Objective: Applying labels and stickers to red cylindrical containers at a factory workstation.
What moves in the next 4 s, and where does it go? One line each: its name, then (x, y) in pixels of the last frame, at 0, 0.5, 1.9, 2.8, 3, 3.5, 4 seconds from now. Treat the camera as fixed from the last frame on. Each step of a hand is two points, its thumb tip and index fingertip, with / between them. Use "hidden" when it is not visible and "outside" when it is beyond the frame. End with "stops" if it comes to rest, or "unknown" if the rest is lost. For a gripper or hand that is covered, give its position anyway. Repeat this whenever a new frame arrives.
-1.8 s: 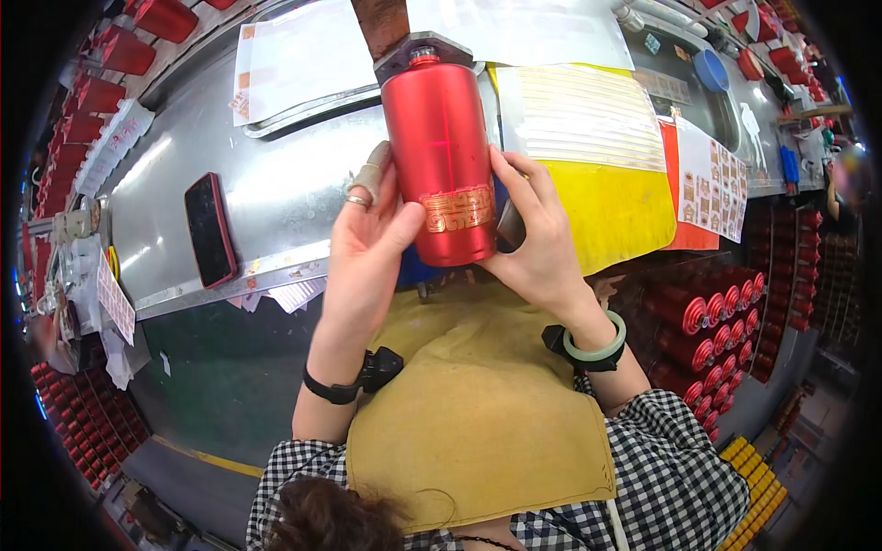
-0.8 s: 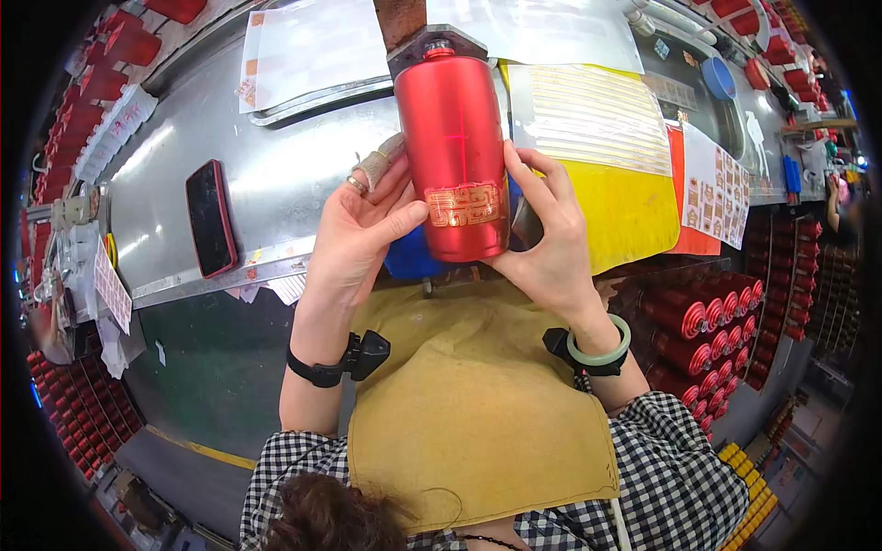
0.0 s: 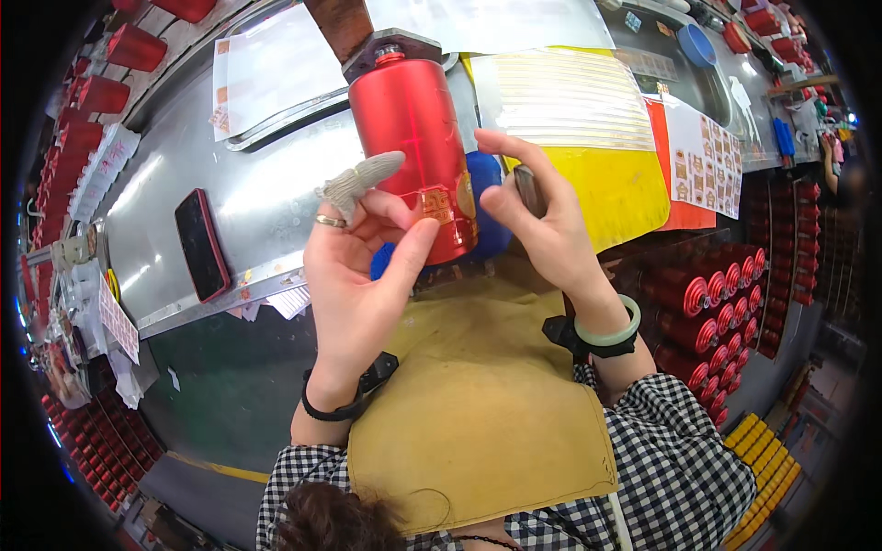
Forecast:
dark green scraper card: (529, 190) (517, 184) (507, 182) (507, 181) (501, 184) (504, 183) (465, 178)
gold patterned label: (440, 205) (444, 207) (420, 211) (416, 212) (414, 214) (419, 211) (397, 211)
left hand: (429, 225)/(393, 159) (431, 233)/(397, 160) (378, 218)/(359, 172) (375, 214)/(359, 172) (380, 214)/(361, 170) (385, 214)/(338, 161) (408, 241)/(379, 193)
right hand: (468, 216)/(478, 144) (466, 190)/(466, 145) (453, 198)/(460, 143) (439, 207)/(461, 143) (433, 214)/(460, 145) (432, 213)/(463, 141) (470, 186)/(466, 149)

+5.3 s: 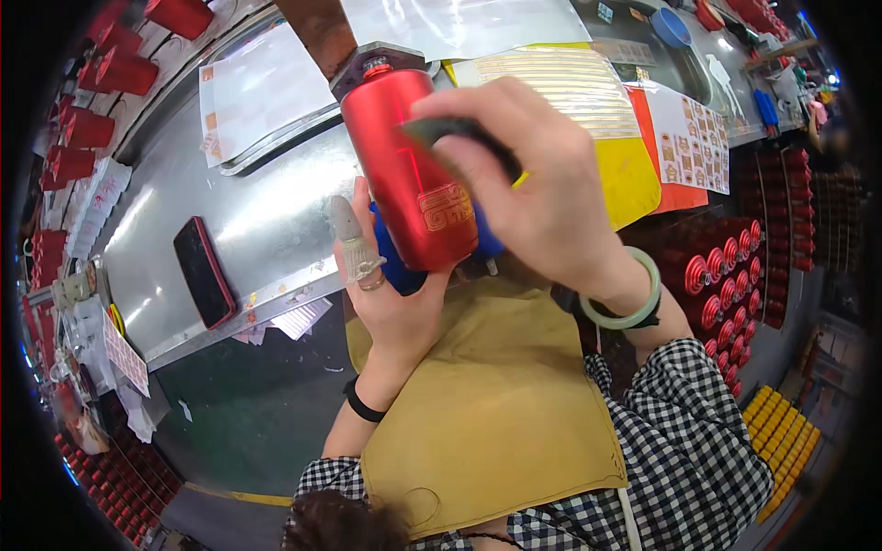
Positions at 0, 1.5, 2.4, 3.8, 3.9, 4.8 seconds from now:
dark green scraper card: (459, 139) (508, 171) (515, 134) (529, 190) (525, 190) (437, 162)
gold patterned label: (445, 208) (401, 217) (390, 218) (391, 218) (391, 218) (422, 213)
left hand: (450, 244)/(369, 190) (431, 234)/(364, 171) (416, 253)/(391, 228) (456, 222)/(371, 163) (460, 226)/(370, 162) (439, 245)/(357, 169)
right hand: (453, 150)/(442, 121) (514, 159)/(503, 131) (519, 130)/(518, 74) (537, 189)/(535, 157) (531, 191)/(527, 155) (469, 179)/(460, 172)

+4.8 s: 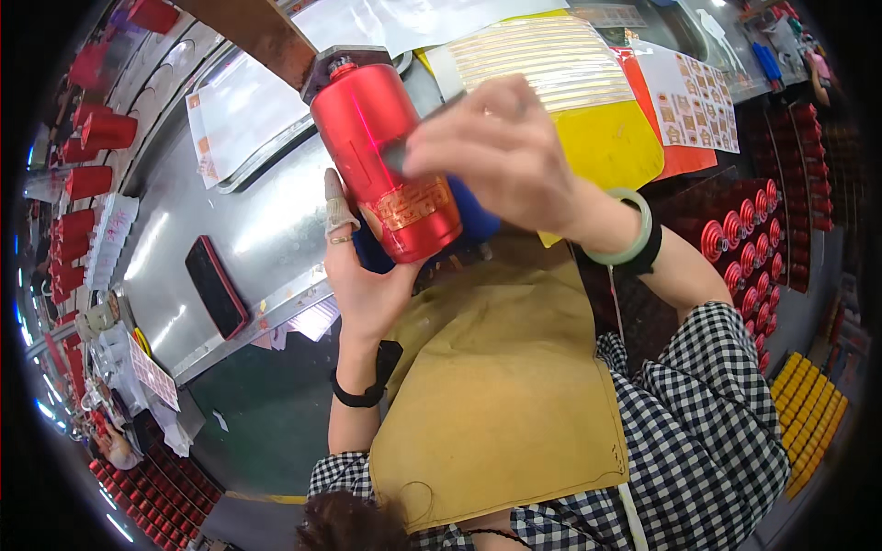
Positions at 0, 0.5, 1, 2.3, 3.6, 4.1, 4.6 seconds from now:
dark green scraper card: (400, 154) (412, 155) (398, 278) (379, 239) (512, 151) (494, 168) (485, 171)
gold patterned label: (408, 205) (400, 208) (409, 203) hidden (386, 208) (383, 211) (367, 216)
left hand: (430, 235)/(337, 171) (425, 234)/(357, 168) (419, 235)/(342, 171) (432, 234)/(351, 184) (420, 248)/(360, 210) (414, 224)/(337, 168) (400, 248)/(371, 229)
right hand: (437, 166)/(422, 161) (437, 157)/(419, 141) (435, 249)/(419, 248) (406, 209)/(393, 204) (504, 124)/(505, 111) (493, 142)/(493, 125) (477, 149)/(479, 134)

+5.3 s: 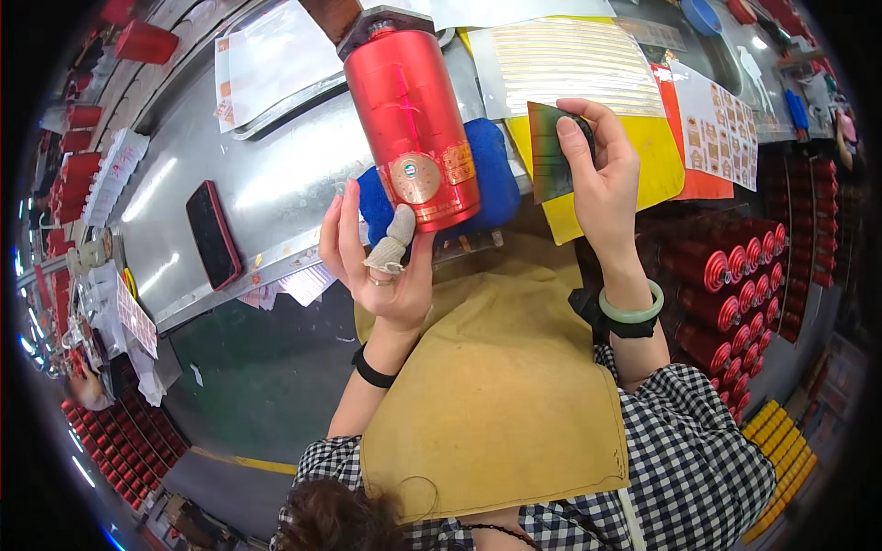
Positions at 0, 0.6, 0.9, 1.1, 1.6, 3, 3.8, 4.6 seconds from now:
dark green scraper card: (557, 149) (534, 138) (510, 72) (486, 83) (419, 117) (487, 51) hidden (624, 68)
gold patterned label: (389, 182) (446, 168) (434, 168) (434, 172) (416, 178) (451, 168) (440, 175) (442, 168)
thin gold sticker strip: hidden hidden hidden hidden hidden hidden (541, 30) (550, 67)
left hand: (421, 222)/(404, 204) (463, 211)/(408, 150) (458, 219)/(454, 166) (455, 204)/(384, 147) (435, 209)/(373, 153) (445, 213)/(406, 159) (437, 212)/(406, 169) (451, 207)/(373, 149)
right hand: (562, 123)/(560, 110) (537, 119)/(533, 94) (527, 91)/(520, 58) (453, 203)/(428, 204) (460, 150)/(435, 148) (507, 81)/(502, 53) (544, 23)/(559, 24) (578, 66)/(575, 76)

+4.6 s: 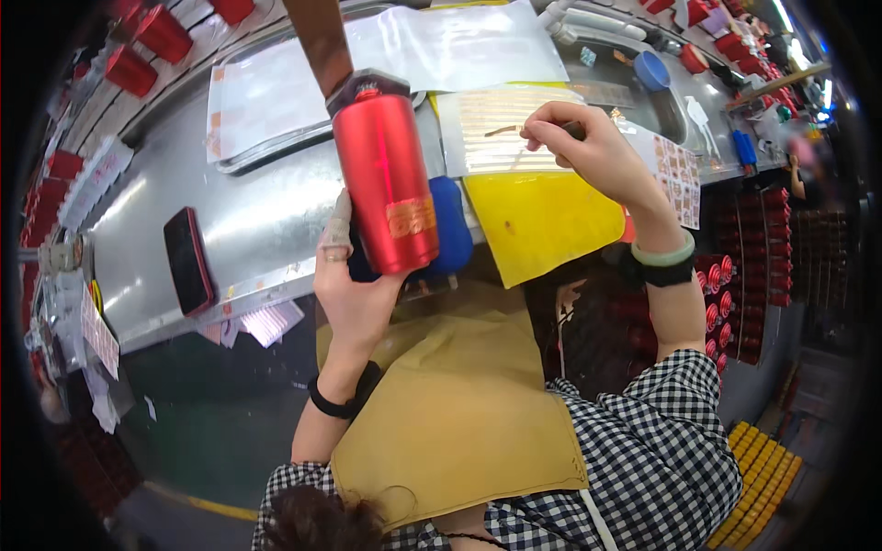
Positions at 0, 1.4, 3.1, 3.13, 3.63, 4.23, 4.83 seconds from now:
dark green scraper card: (571, 131) (511, 247) (506, 243) (506, 243) (513, 242) stops
gold patterned label: (409, 218) (407, 216) (394, 218) (394, 218) (390, 218) (381, 219) (370, 222)
thin gold sticker strip: (507, 131) (430, 258) (427, 259) (427, 258) (431, 258) (438, 254) (441, 253)
left hand: (415, 253)/(351, 197) (398, 262)/(349, 198) (392, 262)/(379, 246) (390, 264)/(378, 248) (395, 263)/(383, 251) (398, 265)/(387, 248) (400, 262)/(395, 254)
right hand: (531, 131)/(528, 139) (461, 253)/(465, 251) (459, 249)/(465, 250) (459, 249)/(466, 250) (464, 250)/(473, 247) (465, 245)/(474, 241) (505, 242)/(496, 238)

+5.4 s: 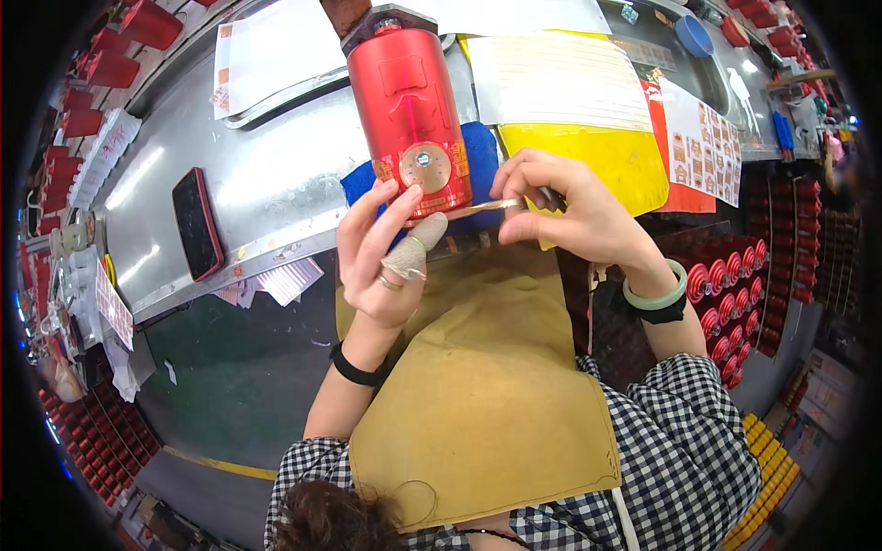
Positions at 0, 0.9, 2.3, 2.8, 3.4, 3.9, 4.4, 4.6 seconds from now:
dark green scraper card: (551, 198) (566, 204) (531, 200) (524, 196) stops
gold patterned label: (386, 171) (379, 170) (417, 168) (402, 171) (389, 174) (424, 165) (458, 157) (457, 158)
thin gold sticker strip: (475, 208) (462, 213) (447, 214) (443, 216) (444, 215) (446, 215) (441, 216) (438, 217)
left hand: (428, 220)/(432, 212) (419, 218)/(400, 193) (413, 219)/(398, 198) (415, 217)/(394, 194) (418, 214)/(403, 196) (431, 218)/(422, 204) (416, 215)/(403, 199) (416, 218)/(403, 199)
right hand: (500, 223)/(514, 208) (511, 206)/(519, 204) (481, 204)/(494, 202) (473, 203)/(485, 199) (471, 207)/(486, 201) (469, 204)/(485, 201) (466, 204)/(484, 202) (464, 209)/(482, 204)

